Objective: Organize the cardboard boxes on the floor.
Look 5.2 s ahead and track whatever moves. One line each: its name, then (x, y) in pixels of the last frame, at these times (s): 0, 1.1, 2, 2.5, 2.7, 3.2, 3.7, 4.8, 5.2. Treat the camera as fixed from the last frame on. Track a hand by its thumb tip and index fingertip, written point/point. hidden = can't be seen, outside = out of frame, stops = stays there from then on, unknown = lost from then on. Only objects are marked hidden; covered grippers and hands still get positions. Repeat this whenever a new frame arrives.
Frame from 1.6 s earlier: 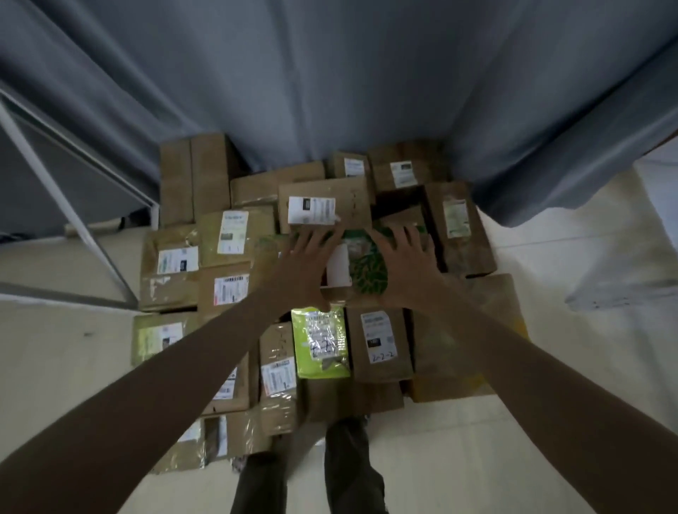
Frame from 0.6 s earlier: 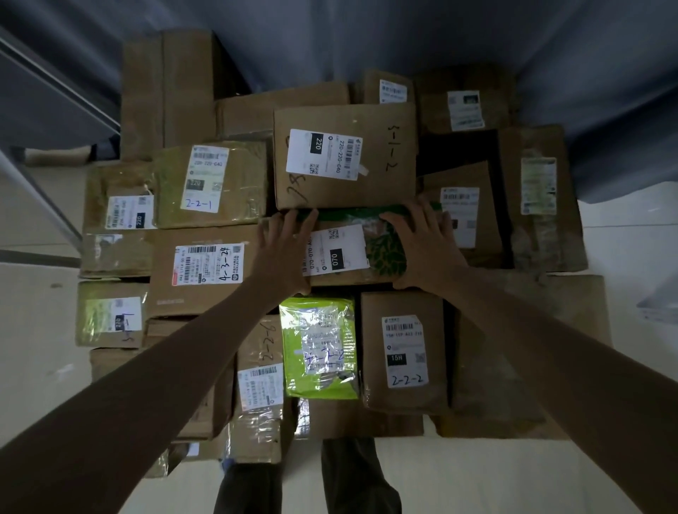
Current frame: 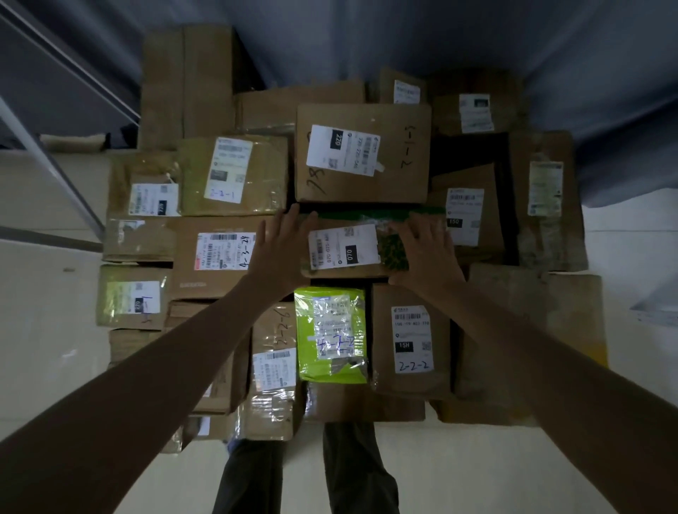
brown box labelled 11-2-9: (219, 384) (206, 352) (214, 353) stops
clear-taped box labelled 2-1-2: (136, 348) (136, 348) (154, 386) (177, 374) (179, 373) (168, 391) stops
left hand: (314, 278)/(312, 211) (192, 400)/(176, 360) (118, 406)/(97, 389) (144, 393)/(137, 375) (145, 393)/(138, 375) (94, 393)/(85, 372) (104, 305)/(111, 300) (127, 204)/(138, 208) (127, 169)/(147, 180)
right hand: (388, 279)/(395, 219) (202, 390)/(228, 381) (209, 441)/(205, 452) (221, 416)/(207, 406) (221, 420)/(209, 409) (182, 442)/(188, 445) (135, 345)/(134, 343) (147, 251)/(144, 250) (136, 244)/(129, 249)

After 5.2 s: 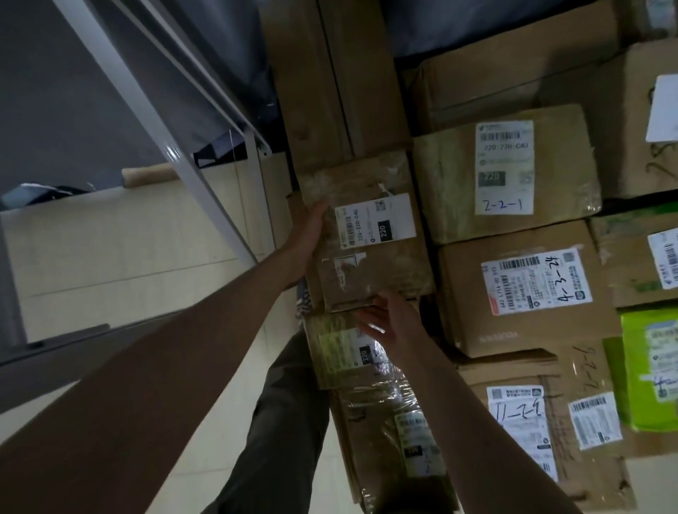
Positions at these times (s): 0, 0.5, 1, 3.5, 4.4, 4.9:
left hand: (331, 195)/(339, 203) (343, 192)/(349, 202) (339, 341)/(351, 339) outside outside outside
right hand: (372, 293)/(369, 302) (380, 295)/(374, 302) (393, 420)/(374, 423) outside outside outside

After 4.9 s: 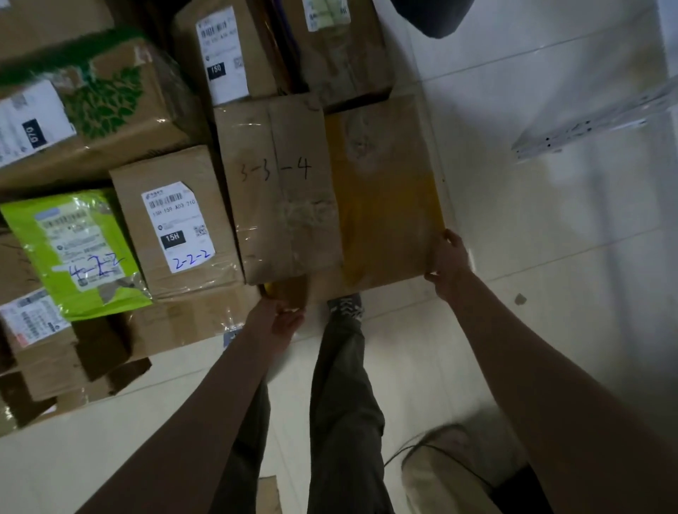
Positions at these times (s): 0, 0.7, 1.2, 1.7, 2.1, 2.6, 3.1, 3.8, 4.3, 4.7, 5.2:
long box with purple edges: (339, 45) (339, 45) (339, 45) (339, 45) (318, 21) (316, 14) (320, 4) stops
left hand: (287, 311)/(290, 305) (285, 283)/(281, 285) (262, 160)/(243, 141) (295, 9)/outside (304, 47)/outside (308, 44)/outside outside outside outside outside outside
right hand: (436, 240)/(445, 229) (414, 202)/(414, 202) (325, 114)/(330, 98) outside (344, 23)/(355, 6) (335, 31)/(350, 6) outside outside outside outside outside

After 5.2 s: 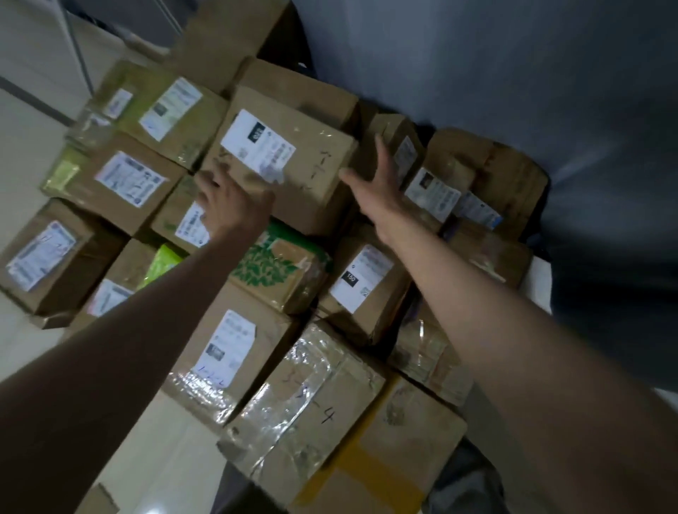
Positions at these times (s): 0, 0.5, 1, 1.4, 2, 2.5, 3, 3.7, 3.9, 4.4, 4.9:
brown box labelled 11-2-9: (48, 258) (48, 258) (48, 258) (48, 258) (48, 258) (48, 258) (48, 258) (48, 258) (45, 255) (47, 246) (35, 246)
left hand: (267, 192)/(224, 169) (238, 233)/(232, 247) (187, 315)/(208, 322) (172, 338)/(192, 351) (155, 359)/(168, 374) (107, 344)/(133, 344) (62, 348)/(91, 356) outside outside outside (60, 190)/(87, 190)
right hand: (341, 169)/(378, 135) (317, 163)/(348, 132) (358, 276)/(367, 289) (381, 338)/(389, 352) (338, 362)/(373, 341) (249, 374)/(287, 358) (182, 385)/(185, 379) (115, 351)/(112, 350) (66, 307)/(66, 307) (35, 270)/(50, 265) (82, 224)/(116, 218)

